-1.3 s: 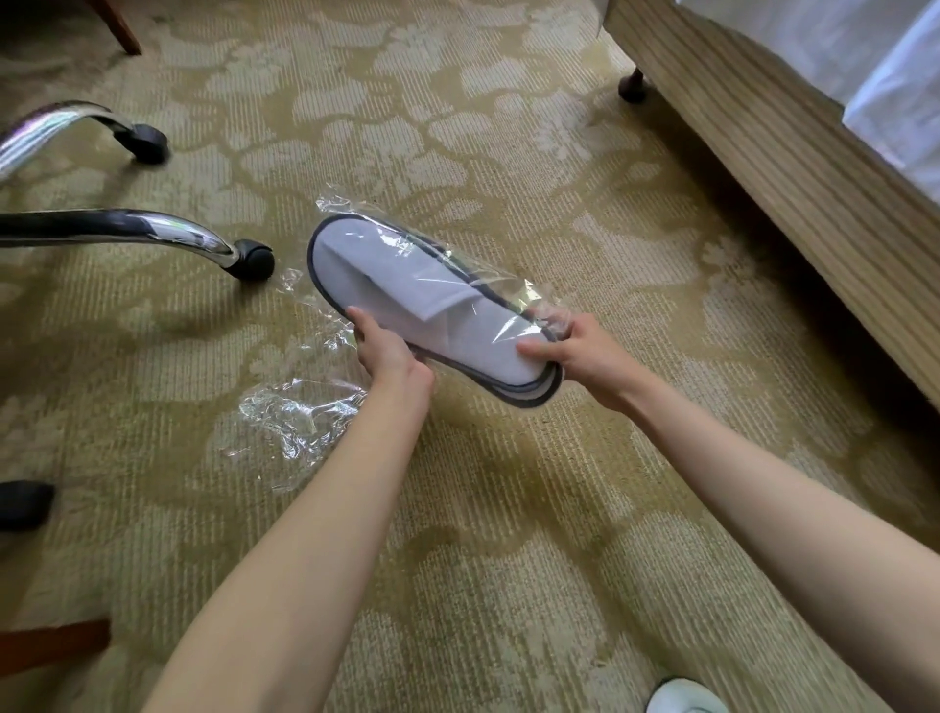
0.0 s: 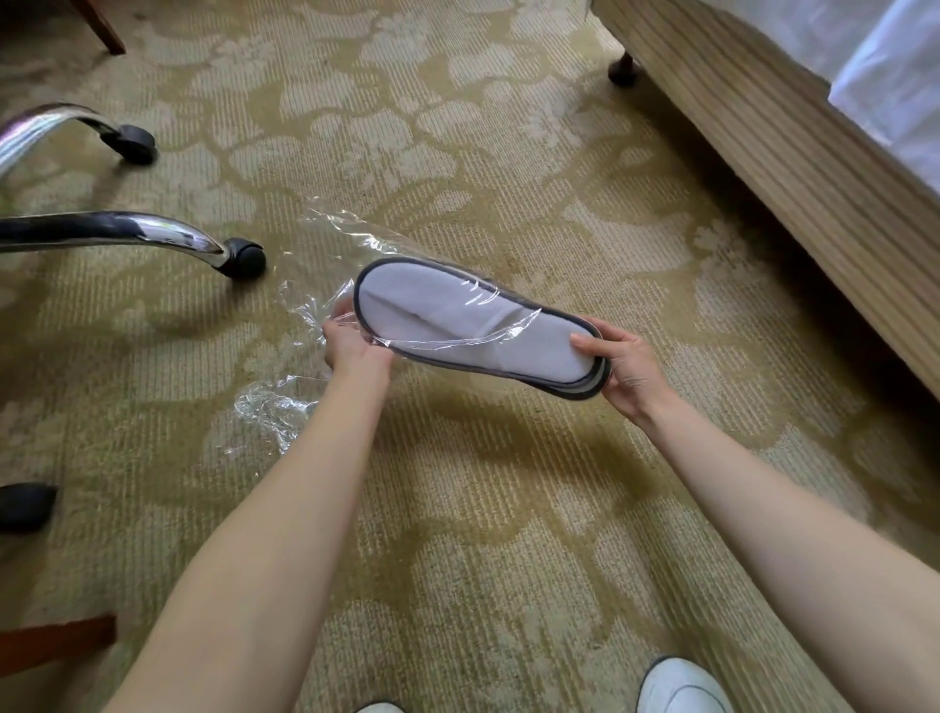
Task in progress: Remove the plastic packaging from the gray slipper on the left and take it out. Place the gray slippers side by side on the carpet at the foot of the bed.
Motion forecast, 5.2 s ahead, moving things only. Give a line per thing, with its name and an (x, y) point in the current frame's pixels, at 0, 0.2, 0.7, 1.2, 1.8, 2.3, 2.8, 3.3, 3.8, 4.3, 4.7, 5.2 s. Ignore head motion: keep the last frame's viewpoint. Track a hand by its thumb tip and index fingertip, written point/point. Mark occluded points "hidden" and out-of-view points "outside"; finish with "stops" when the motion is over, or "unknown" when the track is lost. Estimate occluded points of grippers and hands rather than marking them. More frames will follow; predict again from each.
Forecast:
gray-trimmed slipper with folded upper: (477, 323) (514, 338) (518, 328) (542, 308) (504, 271) outside hidden hidden hidden outside outside outside
gray-trimmed slipper with logo: hidden hidden hidden hidden (505, 300) outside hidden hidden hidden outside outside outside
clear plastic slipper bag: (404, 287) (348, 302) (316, 348) (317, 345) (317, 345) (317, 345) (317, 345) (317, 345) (317, 345) hidden hidden hidden
left hand: (356, 311)/(358, 293) (310, 332)/(324, 313) (383, 319)/(394, 329) (381, 343)/(387, 345) (507, 321)/(520, 325) outside unknown
right hand: (567, 342)/(565, 323) (606, 351)/(599, 334) (607, 351)/(601, 333) (620, 345)/(617, 332) (562, 337)/(580, 324) outside unknown

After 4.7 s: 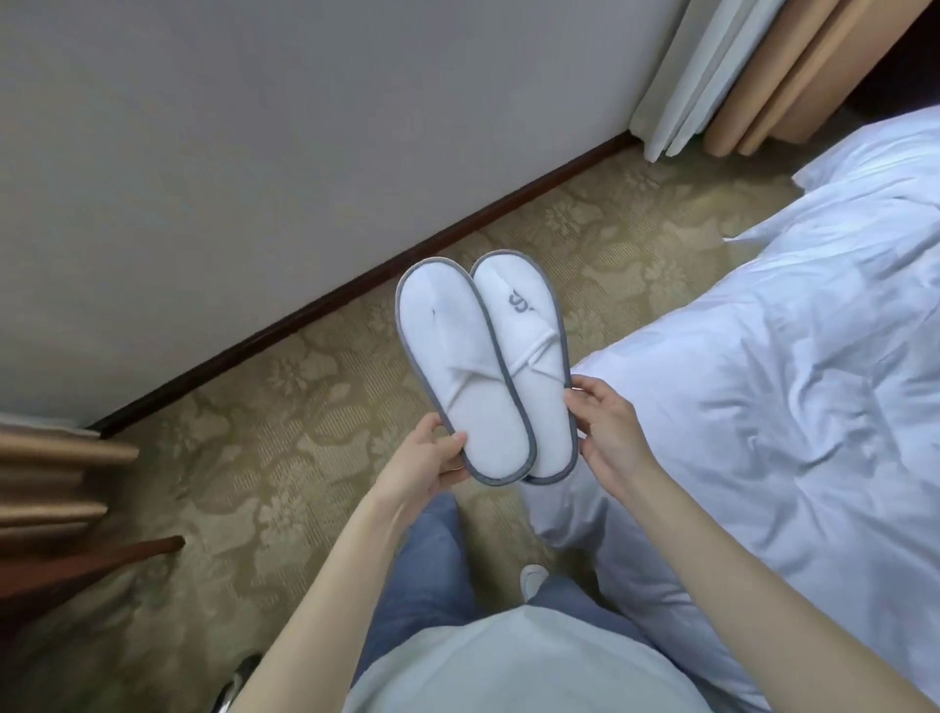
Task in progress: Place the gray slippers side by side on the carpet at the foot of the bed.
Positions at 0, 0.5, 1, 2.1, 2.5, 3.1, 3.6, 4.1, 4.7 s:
gray-trimmed slipper with folded upper: (464, 370) (469, 235) (535, 217) (544, 300) (543, 316) (552, 336) stops
gray-trimmed slipper with logo: (535, 362) (528, 248) (579, 238) (576, 323) stops
left hand: (466, 434)/(468, 423) (454, 284)/(460, 281) (522, 258)/(524, 257) (543, 326)/(539, 322) (546, 346)/(543, 342) (563, 360)/(562, 361) (560, 364)/(561, 367) (555, 362)/(560, 365) (546, 300)/(547, 310)
right hand: (562, 391)/(559, 378) (548, 275)/(548, 268) (596, 256)/(597, 252) (598, 331)/(594, 326) (597, 335)/(595, 331) (609, 339)/(604, 335) (605, 345)/(601, 340) (605, 350)/(607, 343) (600, 342)/(595, 338)

